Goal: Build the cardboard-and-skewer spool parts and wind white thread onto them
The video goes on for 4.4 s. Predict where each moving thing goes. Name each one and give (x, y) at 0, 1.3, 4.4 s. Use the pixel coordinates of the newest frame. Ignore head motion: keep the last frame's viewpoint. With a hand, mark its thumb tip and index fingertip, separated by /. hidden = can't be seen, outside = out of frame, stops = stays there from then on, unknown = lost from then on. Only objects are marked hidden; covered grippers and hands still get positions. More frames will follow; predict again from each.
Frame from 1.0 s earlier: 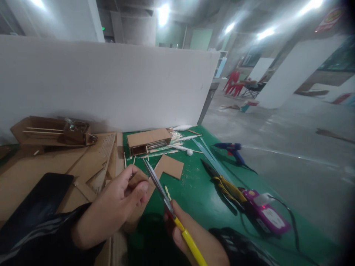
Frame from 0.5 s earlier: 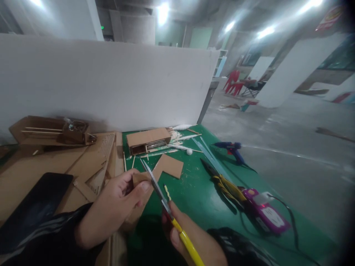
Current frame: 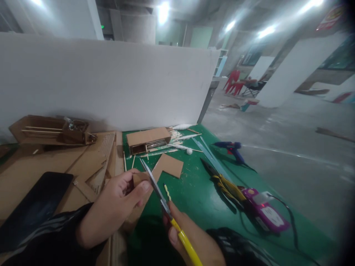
left hand: (149, 181)/(147, 188) (150, 185)/(152, 193) (145, 183)/(137, 200)

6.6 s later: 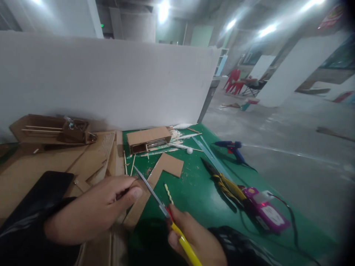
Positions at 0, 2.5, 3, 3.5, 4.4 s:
scissors with red and yellow handles: (165, 212) (178, 212) (169, 214) (157, 217) (166, 228)
small cardboard disc: (135, 185) (148, 221) (145, 226) stops
left hand: (142, 190)/(137, 204) (150, 229)/(154, 224) (149, 228)/(149, 226) stops
right hand: (165, 236)/(166, 231) (194, 226)/(188, 200) unknown

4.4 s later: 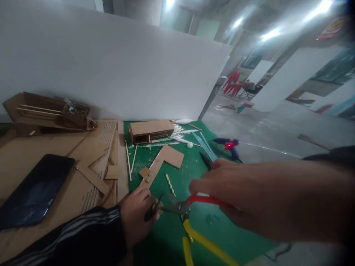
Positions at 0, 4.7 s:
scissors with red and yellow handles: (183, 208) (170, 217)
left hand: (156, 209)/(157, 209) (161, 220)/(164, 214)
right hand: (231, 203)/(206, 207) (176, 233)/(213, 223)

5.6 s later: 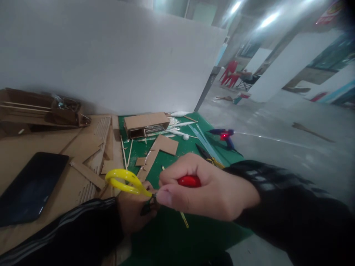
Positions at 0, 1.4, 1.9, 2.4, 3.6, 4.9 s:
scissors with red and yellow handles: (154, 197) (155, 196) (154, 195) (195, 170) (174, 186) (174, 186)
small cardboard disc: (148, 207) (148, 205) (146, 205) (147, 181) (127, 159) (147, 163)
left hand: (157, 210)/(156, 205) (158, 213)/(157, 203) (153, 207)/(155, 203) (151, 185)/(148, 175) (131, 160)/(126, 152) (137, 165)/(137, 160)
right hand: (155, 215)/(201, 200) (158, 206)/(196, 208) (154, 215)/(194, 207) (205, 245)/(224, 254) (146, 141)/(148, 138) (156, 165)/(153, 170)

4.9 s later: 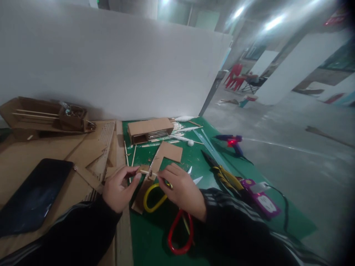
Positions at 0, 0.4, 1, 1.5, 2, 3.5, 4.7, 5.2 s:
small cardboard disc: (150, 174) (151, 174) (150, 174) (149, 174) (150, 178) (150, 183) (147, 181) (149, 184)
short wooden skewer: (145, 172) (146, 173) (145, 172) (148, 175) (150, 178) (150, 183) (145, 181) (146, 186)
blue hot glue gun: (232, 140) (232, 140) (232, 140) (232, 140) (232, 140) (232, 140) (232, 140) (266, 134)
left hand: (139, 175)/(139, 170) (140, 176)/(142, 173) (139, 175)/(140, 173) (144, 178)/(146, 174) (142, 179)/(146, 177) (145, 185)/(145, 185) (143, 183)/(143, 180) (142, 187)/(143, 186)
right hand: (159, 177)/(156, 181) (158, 176)/(157, 181) (159, 175)/(156, 179) (155, 177)/(152, 181) (156, 178)/(155, 180) (156, 185)/(154, 185) unknown

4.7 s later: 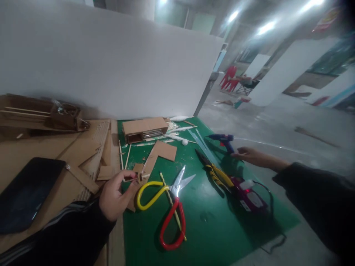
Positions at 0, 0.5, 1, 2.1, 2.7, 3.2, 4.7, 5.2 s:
small cardboard disc: (139, 177) (140, 180) (143, 187) (142, 183) (142, 182) (143, 182) (141, 185) (140, 184)
short wooden skewer: (138, 177) (137, 182) (136, 190) (137, 186) (138, 187) (138, 186) (135, 187) (134, 185)
blue hot glue gun: (224, 140) (250, 132) (181, 227) hidden (171, 217) (170, 219) (169, 223) (167, 222)
left hand: (135, 180)/(135, 176) (133, 183)/(135, 182) (135, 189)/(135, 188) (135, 187)/(135, 186) (136, 186)/(136, 186) (137, 186)/(136, 185) (135, 184)/(134, 188) (133, 182)/(133, 188)

